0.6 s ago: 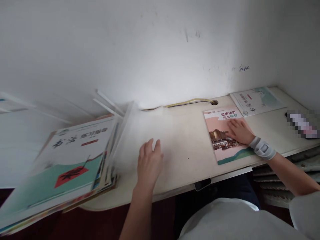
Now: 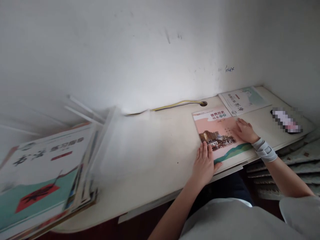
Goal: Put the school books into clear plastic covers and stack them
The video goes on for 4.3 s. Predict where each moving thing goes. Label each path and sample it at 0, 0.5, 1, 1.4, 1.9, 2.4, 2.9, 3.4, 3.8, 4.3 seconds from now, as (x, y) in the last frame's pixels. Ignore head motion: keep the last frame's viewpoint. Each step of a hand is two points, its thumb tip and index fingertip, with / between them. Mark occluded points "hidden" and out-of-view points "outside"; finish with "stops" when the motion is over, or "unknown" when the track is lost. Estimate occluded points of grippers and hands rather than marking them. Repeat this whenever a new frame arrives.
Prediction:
pink history workbook: (220, 135) (218, 134) (215, 135) (217, 136) (214, 138) (210, 139) stops
clear plastic book cover: (195, 141) (196, 141) (192, 143) (187, 147) (186, 149) (188, 148) (188, 150) (189, 148) stops
left hand: (219, 162)/(209, 146) (210, 149)/(211, 145) (184, 146)/(177, 141) (178, 161)/(170, 151) (170, 159)/(173, 153) (191, 178)/(187, 161) (192, 181)/(186, 160) (190, 180)/(187, 165) (179, 177)/(184, 171) (177, 176)/(182, 175)
right hand: (233, 128)/(234, 122) (217, 143)/(208, 131) (188, 143)/(188, 128) (195, 147)/(193, 134) (190, 148)/(188, 137) (188, 163)/(182, 149) (202, 168)/(195, 167) (197, 171)/(190, 169) (194, 174)/(186, 170) (193, 173)/(186, 169)

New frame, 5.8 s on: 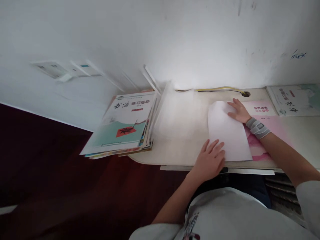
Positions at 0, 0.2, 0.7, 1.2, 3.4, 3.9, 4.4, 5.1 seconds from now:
pink history workbook: (246, 132) (246, 131) (242, 132) (241, 131) (253, 132) (263, 125) (256, 133) (241, 147)
clear plastic book cover: (220, 131) (221, 131) (219, 132) (218, 131) (239, 127) (263, 125) (256, 133) (241, 147)
left hand: (223, 161)/(225, 156) (235, 160)/(238, 154) (230, 158)/(233, 154) (226, 155)/(228, 155) (217, 112)/(231, 111) (266, 109)/(259, 94) (261, 118)/(260, 106) (208, 124)/(203, 130)
right hand: (227, 114)/(227, 103) (230, 109)/(230, 101) (227, 115)/(225, 106) (228, 114)/(226, 103) (257, 106)/(243, 101) unknown

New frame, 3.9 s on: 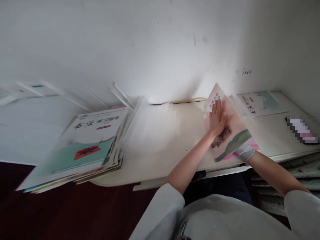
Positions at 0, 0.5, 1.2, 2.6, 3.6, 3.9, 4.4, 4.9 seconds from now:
pink history workbook: (227, 127) (227, 136) (216, 151) (219, 143) (213, 141) (214, 140) (214, 140) (215, 137)
clear plastic book cover: (227, 127) (227, 136) (216, 151) (218, 143) (213, 141) (213, 140) (214, 140) (215, 137)
left hand: (227, 113)/(221, 101) (229, 121)/(227, 111) (183, 134)/(179, 140) (228, 156)/(226, 139) (198, 139)/(191, 130) (207, 131)/(205, 123) (193, 127)/(182, 123) (183, 121)/(181, 118)

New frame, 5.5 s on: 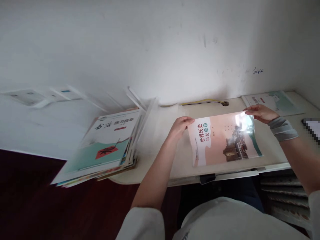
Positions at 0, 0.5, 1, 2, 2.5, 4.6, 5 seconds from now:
pink history workbook: (223, 139) (226, 141) (223, 139) (231, 141) (275, 102) (276, 87) (273, 95)
clear plastic book cover: (223, 139) (226, 141) (223, 139) (231, 141) (275, 102) (276, 87) (273, 95)
left hand: (196, 120)/(194, 123) (208, 124)/(209, 116) (210, 128)/(207, 121) (206, 132)/(204, 127) (199, 126)/(200, 122) (255, 91)/(254, 91) (254, 89)/(251, 91)
right hand: (245, 113)/(245, 114) (233, 119)/(232, 114) (226, 129)/(223, 120) (231, 153)/(220, 149) (276, 100)/(267, 95) unknown

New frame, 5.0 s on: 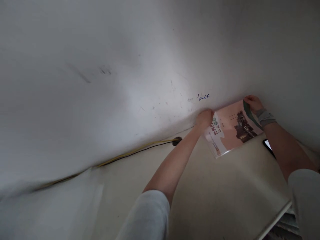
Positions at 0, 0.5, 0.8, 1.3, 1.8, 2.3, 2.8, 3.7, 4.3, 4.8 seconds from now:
pink history workbook: (234, 128) (228, 133) (230, 133) (233, 138) (225, 166) stops
clear plastic book cover: (234, 128) (228, 133) (230, 133) (233, 138) (225, 166) stops
clear plastic book cover: hidden hidden hidden hidden outside outside outside (161, 228) stops
left hand: (213, 113)/(212, 115) (213, 132)/(210, 126) (212, 130)/(209, 125) (174, 192)/(175, 173) outside outside unknown
right hand: (243, 98)/(242, 100) (236, 107)/(237, 107) (236, 122)/(237, 118) (237, 146)/(236, 132) outside outside outside (233, 233)/(229, 208) outside/(203, 226) outside/(192, 238)

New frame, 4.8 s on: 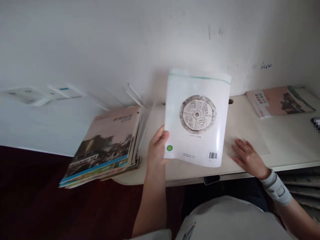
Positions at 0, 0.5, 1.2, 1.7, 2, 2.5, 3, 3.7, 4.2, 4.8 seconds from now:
clear plastic book cover: (231, 133) (231, 133) (231, 133) (231, 133) (231, 133) (213, 132) (215, 131) (216, 133) stops
white and green calligraphy book: (197, 118) (193, 134) (194, 136) (192, 136) (204, 133) (205, 134) (206, 134) (212, 134) (213, 134) (215, 135)
left hand: (168, 132)/(167, 124) (173, 142)/(175, 136) (173, 145)/(174, 141) (202, 153)/(192, 134) (229, 149)/(233, 141) (232, 148)/(236, 142) (236, 149)/(238, 141) (247, 150)/(249, 142) (246, 152)/(250, 146) (251, 161)/(253, 153)
right hand: (234, 157)/(232, 147) (235, 157)/(232, 147) (235, 157)/(233, 147) (239, 149)/(240, 140) (243, 145)/(247, 136) (249, 142)/(246, 136) (251, 139)/(250, 143) (253, 139)/(252, 137) (253, 142)/(252, 134) (239, 134)/(239, 124)

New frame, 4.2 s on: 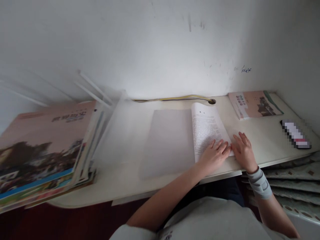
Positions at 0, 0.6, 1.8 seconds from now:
left hand: (226, 155)/(230, 148) (231, 164)/(233, 156) (228, 154)/(230, 146)
right hand: (233, 144)/(233, 136) (220, 136)/(221, 126) (214, 124)/(213, 113)

